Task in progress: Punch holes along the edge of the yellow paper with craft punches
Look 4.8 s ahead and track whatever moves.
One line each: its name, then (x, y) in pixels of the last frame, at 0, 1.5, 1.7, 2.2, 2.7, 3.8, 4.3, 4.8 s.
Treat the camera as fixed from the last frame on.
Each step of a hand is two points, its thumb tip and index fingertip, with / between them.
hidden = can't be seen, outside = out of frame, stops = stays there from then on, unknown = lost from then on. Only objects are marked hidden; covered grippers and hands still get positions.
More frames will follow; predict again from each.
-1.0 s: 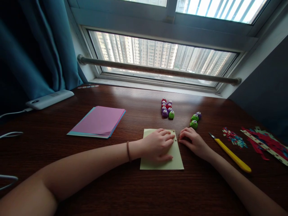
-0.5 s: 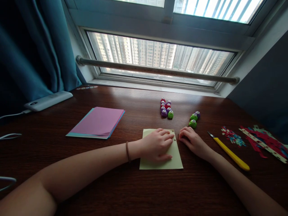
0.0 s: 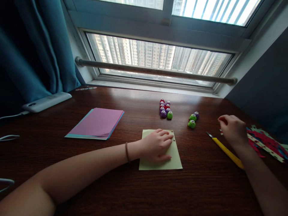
green craft punch: (170, 115) (170, 116) (170, 115) (183, 132) (183, 139) (183, 140) (183, 140) (181, 143)
left hand: (172, 160)/(174, 144) (172, 162)/(173, 138) (172, 161)/(173, 138) (173, 167)/(174, 136) (174, 165)/(174, 136) stops
right hand: (220, 120)/(219, 120) (171, 117)/(174, 115) (170, 116)/(172, 115) (184, 136)/(184, 129) (185, 142)/(184, 136) (184, 143)/(183, 137) (184, 143)/(183, 137) (183, 146)/(180, 139)

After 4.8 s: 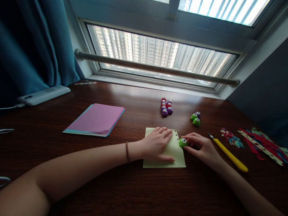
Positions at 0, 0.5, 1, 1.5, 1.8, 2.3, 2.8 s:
left hand: (175, 164)/(175, 134) (175, 164)/(175, 134) (175, 164)/(175, 134) (175, 164)/(175, 134) (176, 170)/(180, 141) (172, 169)/(163, 169) (171, 166)/(160, 169)
right hand: (185, 146)/(181, 139) (184, 148)/(183, 136) (184, 148)/(181, 135) (183, 148)/(181, 136) (188, 141)/(186, 132) (195, 132)/(191, 130) (192, 134)/(189, 131)

